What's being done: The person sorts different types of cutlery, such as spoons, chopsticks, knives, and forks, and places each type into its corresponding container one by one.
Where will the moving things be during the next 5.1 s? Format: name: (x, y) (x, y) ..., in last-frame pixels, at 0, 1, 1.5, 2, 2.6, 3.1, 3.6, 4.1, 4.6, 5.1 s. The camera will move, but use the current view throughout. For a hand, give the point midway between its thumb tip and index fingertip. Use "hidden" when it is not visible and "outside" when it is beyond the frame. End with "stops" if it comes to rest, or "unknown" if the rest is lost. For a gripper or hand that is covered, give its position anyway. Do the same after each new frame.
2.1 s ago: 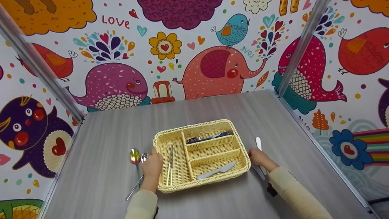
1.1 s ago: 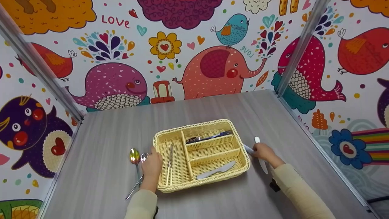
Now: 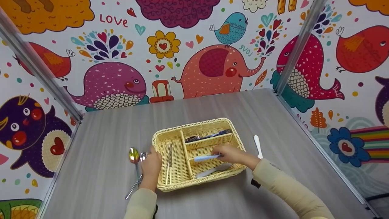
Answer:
light blue plastic knife: (214, 156) (212, 171) (211, 164) stops
white plastic knife: (260, 153) (260, 153) (260, 153) (260, 153) (263, 153) (263, 149) (248, 130) (221, 140) (212, 158) (213, 168)
right hand: (215, 159) (213, 171) (242, 136) (262, 155) (262, 155) (260, 152) (248, 136) (223, 144) (213, 161) (213, 169)

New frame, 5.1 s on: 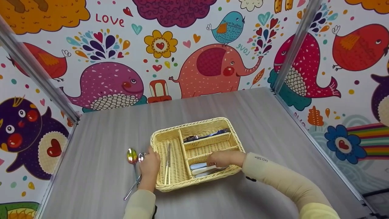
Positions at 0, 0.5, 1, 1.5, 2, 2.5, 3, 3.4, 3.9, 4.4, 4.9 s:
silver spoon: (142, 159) (142, 159) (142, 159) (142, 159) (142, 159) (142, 159) (142, 172) (140, 171) (139, 170) (132, 156) (172, 138)
left hand: (153, 153) (153, 153) (153, 153) (151, 152) (130, 174) (142, 176) (139, 179) (138, 179) (138, 178) (129, 162) (171, 142)
right hand: (212, 169) (211, 155) (231, 133) (230, 135) (231, 135) stops

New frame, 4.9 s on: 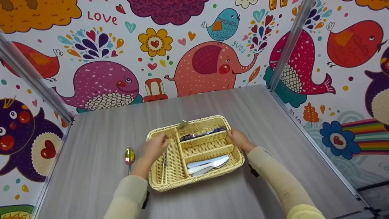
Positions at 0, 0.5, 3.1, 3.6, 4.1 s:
silver spoon: (167, 137) (198, 138) (208, 151) stops
iridescent gold spoon: (129, 171) (129, 171) (129, 171) (124, 168) (116, 150)
left hand: (167, 142) (197, 145) (127, 177) (123, 170) (115, 154)

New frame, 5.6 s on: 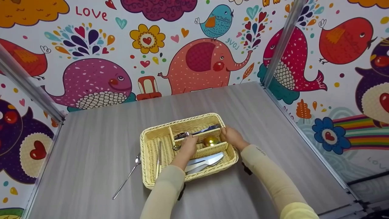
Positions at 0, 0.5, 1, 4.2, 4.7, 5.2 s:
iridescent gold spoon: (195, 144) (197, 144) (198, 144) (207, 145) stops
long thin silver spoon: (127, 178) (127, 178) (127, 178) hidden (122, 156) (147, 131)

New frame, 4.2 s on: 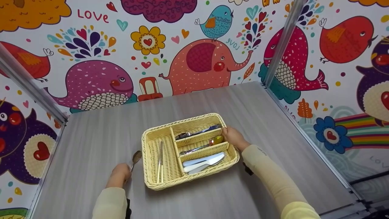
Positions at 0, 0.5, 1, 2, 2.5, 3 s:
long thin silver spoon: hidden (124, 157) (148, 132) (198, 144) (201, 145) hidden

